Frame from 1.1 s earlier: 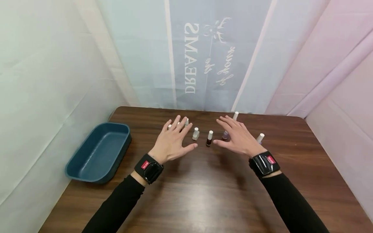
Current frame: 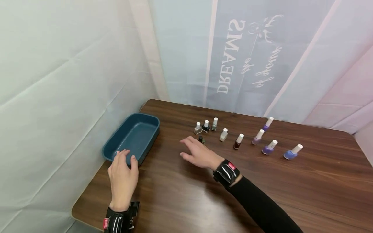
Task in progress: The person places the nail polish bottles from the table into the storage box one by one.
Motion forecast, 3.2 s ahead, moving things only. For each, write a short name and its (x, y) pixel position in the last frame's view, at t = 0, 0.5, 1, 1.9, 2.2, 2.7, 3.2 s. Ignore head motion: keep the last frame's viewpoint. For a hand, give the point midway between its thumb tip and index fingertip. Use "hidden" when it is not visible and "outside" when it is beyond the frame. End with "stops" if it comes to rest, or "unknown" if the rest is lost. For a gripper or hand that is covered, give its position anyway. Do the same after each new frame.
teal plastic storage box: (132, 138) (132, 138) (130, 140) (134, 146) (136, 149) (141, 155) (151, 166)
left hand: (133, 155) (112, 162) (112, 161) (107, 168) (109, 169) (111, 171) (118, 177)
right hand: (183, 147) (162, 124) (155, 116) (159, 125) (163, 128) (172, 137) (186, 151)

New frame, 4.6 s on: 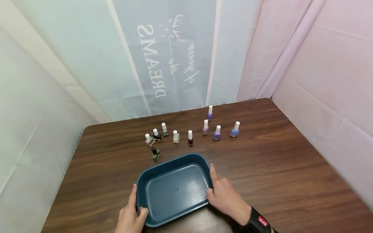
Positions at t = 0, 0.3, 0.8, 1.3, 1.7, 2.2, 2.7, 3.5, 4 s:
teal plastic storage box: hidden (188, 186) (197, 186) stops

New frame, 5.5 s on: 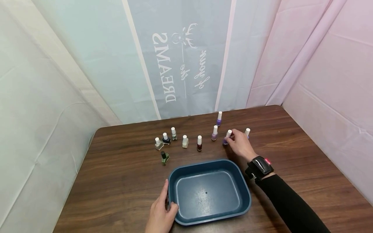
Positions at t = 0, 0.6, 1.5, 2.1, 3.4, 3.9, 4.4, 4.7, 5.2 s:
purple nail polish bottle with white cap: (227, 138) (227, 133) (210, 139) (194, 154) (181, 169) (180, 171) (178, 175) (177, 178) (176, 180)
right hand: (231, 138) (229, 134) (211, 140) (195, 157) (183, 170) (181, 173) (179, 177) (178, 178) (178, 181)

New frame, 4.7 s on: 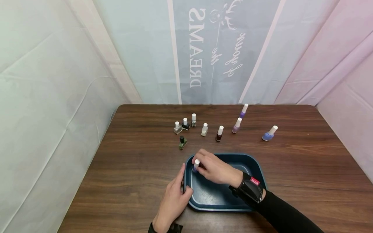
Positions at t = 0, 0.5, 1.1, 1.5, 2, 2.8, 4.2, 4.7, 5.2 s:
right hand: (197, 168) (196, 170) (195, 170) (195, 169) (195, 168) (195, 169) (202, 158) (219, 134) (226, 127)

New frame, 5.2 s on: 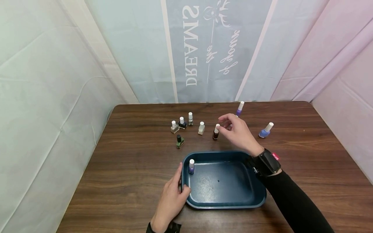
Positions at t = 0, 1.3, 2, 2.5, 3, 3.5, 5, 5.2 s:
right hand: (222, 125) (219, 133) stops

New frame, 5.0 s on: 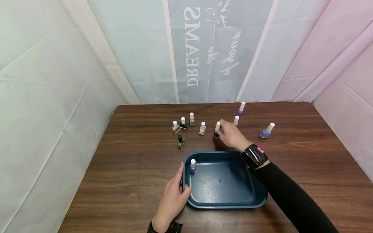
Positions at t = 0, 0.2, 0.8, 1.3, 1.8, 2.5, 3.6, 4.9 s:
dark red nail polish bottle with white cap: (217, 129) (217, 129) (217, 130) (215, 131) (213, 134) (209, 139) (207, 147) (206, 159)
right hand: (220, 131) (220, 131) (220, 132) (217, 134) (215, 138) (212, 143) (208, 151) (207, 162)

